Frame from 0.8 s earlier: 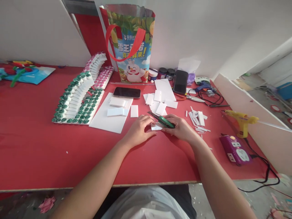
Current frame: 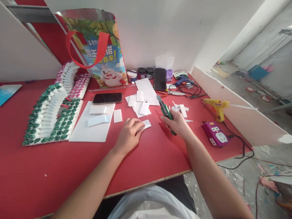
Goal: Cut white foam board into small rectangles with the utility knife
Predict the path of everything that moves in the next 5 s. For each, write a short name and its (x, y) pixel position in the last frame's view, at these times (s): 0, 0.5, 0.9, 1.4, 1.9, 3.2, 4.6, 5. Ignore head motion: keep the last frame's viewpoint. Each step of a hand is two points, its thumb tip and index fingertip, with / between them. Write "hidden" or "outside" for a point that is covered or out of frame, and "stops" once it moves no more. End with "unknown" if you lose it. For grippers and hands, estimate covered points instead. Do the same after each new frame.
green utility knife: (166, 112) (156, 125) (152, 126) (150, 126) (155, 134) (149, 127) (150, 114) (155, 114)
narrow white foam rectangle: (146, 124) (141, 125) (141, 124) (140, 124) (141, 125) (137, 123) (138, 123) (132, 120)
left hand: (142, 128)/(145, 127) (138, 128)/(145, 123) (138, 129)/(145, 123) (138, 129)/(145, 124) (138, 129)/(146, 124) (132, 129)/(138, 124) (136, 126)/(139, 118) (130, 122)/(132, 114)
right hand: (160, 118)/(164, 120) (161, 134)/(154, 122) (157, 134)/(152, 123) (161, 137)/(153, 126) (170, 150)/(158, 133) (153, 132)/(147, 125) (146, 122)/(149, 121) (155, 122)/(156, 122)

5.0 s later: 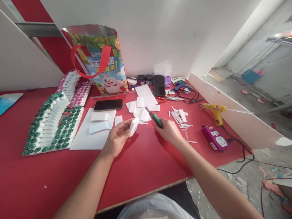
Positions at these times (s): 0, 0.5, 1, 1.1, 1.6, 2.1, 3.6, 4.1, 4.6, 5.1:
green utility knife: (156, 119) (148, 120) (154, 116) (147, 118) (148, 113) (143, 116) (159, 111) (160, 110) (167, 108) (171, 106)
narrow white foam rectangle: (134, 127) (126, 123) (131, 124) (135, 125) (134, 118) (129, 123) (121, 122) (116, 123) (120, 123) (124, 119)
small white foam rectangle: hidden hidden hidden hidden (135, 120) (131, 126) (149, 114) (151, 113) (157, 109) (161, 107)
left hand: (132, 128)/(133, 120) (124, 123)/(130, 118) (131, 127)/(131, 115) (132, 130)/(136, 118) (131, 122)/(130, 117) (126, 122)/(127, 118) (119, 120)/(116, 113) (106, 117)/(107, 110) (119, 130)/(126, 115) (124, 123)/(129, 115)
right hand: (156, 127)/(157, 127) (150, 126)/(152, 127) (147, 114)/(152, 121) (141, 115)/(147, 124) (140, 120)/(145, 123) (135, 127)/(138, 126) (152, 113)/(156, 114) (153, 112)/(157, 113) (160, 108)/(164, 111) (164, 105)/(168, 109)

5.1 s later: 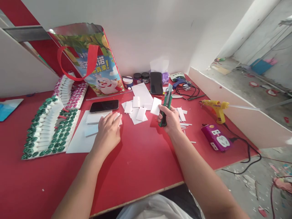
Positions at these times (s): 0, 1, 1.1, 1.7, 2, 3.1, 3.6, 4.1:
green utility knife: (167, 105) (161, 108) (159, 108) (159, 108) (158, 108) (149, 110) stops
narrow white foam rectangle: (119, 120) (131, 116) (130, 115) (125, 111) (125, 112) (134, 119) stops
small white foam rectangle: (156, 106) (151, 109) (149, 110) (148, 110) (147, 110) (137, 113) (137, 119) (137, 119)
left hand: (119, 124)/(125, 115) (131, 121)/(127, 114) (129, 121)/(126, 114) (119, 118)/(121, 109) (120, 116)/(121, 109) (132, 121)/(131, 113) stops
right hand: (158, 105)/(164, 109) (153, 108)/(158, 110) (151, 109)/(157, 110) (150, 109)/(156, 109) (149, 110)/(155, 109) (140, 115)/(146, 115) stops

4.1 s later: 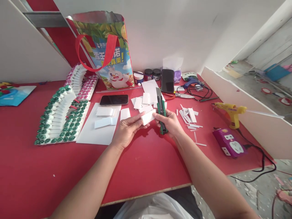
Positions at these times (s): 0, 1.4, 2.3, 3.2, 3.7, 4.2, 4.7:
green utility knife: (161, 110) (161, 111) (158, 116) (158, 117) (164, 118) (159, 128) (154, 126)
narrow white foam rectangle: (148, 117) (148, 119) (146, 127) (151, 129) (148, 127) stops
small white foam rectangle: (149, 116) (150, 117) (148, 127) (153, 130) (151, 127) stops
left hand: (144, 121)/(144, 112) (147, 124)/(146, 113) (145, 126)/(143, 124) (148, 132)/(149, 132) (147, 129)/(150, 130) stops
right hand: (153, 113)/(157, 115) (153, 114)/(157, 114) (150, 122)/(155, 122) (151, 126)/(156, 127) (164, 126)/(161, 122) (166, 135)/(159, 127) (165, 140)/(157, 124)

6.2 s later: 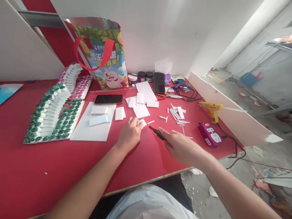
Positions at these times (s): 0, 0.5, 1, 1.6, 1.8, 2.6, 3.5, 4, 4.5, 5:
green utility knife: (158, 133) (151, 115) (152, 108) (149, 107) (145, 109) (154, 105) (150, 108) (151, 107) (153, 105) (153, 105)
narrow white foam rectangle: (142, 123) (128, 113) (116, 107) (116, 110) stops
small white foam rectangle: (143, 123) (129, 113) (117, 106) (127, 110) (134, 115) (133, 118) (133, 114) (137, 115) stops
left hand: (141, 125)/(143, 125) (128, 116)/(130, 107) (118, 109)/(115, 98) (129, 112)/(124, 102) (134, 112)/(132, 106) (139, 118)/(133, 105) (137, 116)/(133, 108) (132, 111)/(133, 108) (131, 111)/(136, 109) (131, 113)/(136, 107)
right hand: (168, 142)/(159, 131) (154, 123)/(155, 122) (149, 114)/(156, 111) (144, 118)/(149, 112) (142, 121)/(146, 112) (144, 111)/(149, 112) (138, 112)/(142, 115) (141, 111)/(145, 112) stops

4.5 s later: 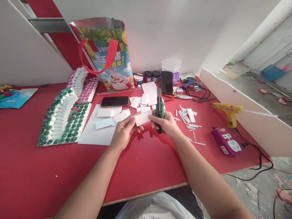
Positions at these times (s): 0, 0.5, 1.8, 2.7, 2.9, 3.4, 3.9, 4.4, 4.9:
small white foam rectangle: (143, 118) (143, 119) (144, 119) (142, 118) (142, 119) (141, 117) (141, 118) (138, 116) (132, 121)
wide white foam rectangle: (145, 117) (144, 118) (145, 119) (144, 118) (143, 118) (143, 117) (144, 118) (149, 117) (151, 129)
left hand: (136, 117)/(142, 113) (136, 119)/(141, 112) (134, 116)/(142, 112) (138, 119)/(140, 112) (139, 118)/(139, 114) (138, 118)/(135, 115) (145, 122)/(143, 116) (139, 118)/(139, 120) (131, 118)/(130, 117)
right hand: (149, 115)/(151, 115) (148, 115)/(151, 117) (149, 116)/(153, 118) (148, 116)/(152, 116) (147, 117)/(151, 117) (146, 120)/(146, 116) (148, 117)/(153, 117) (152, 113)/(155, 114) (148, 125)/(150, 124)

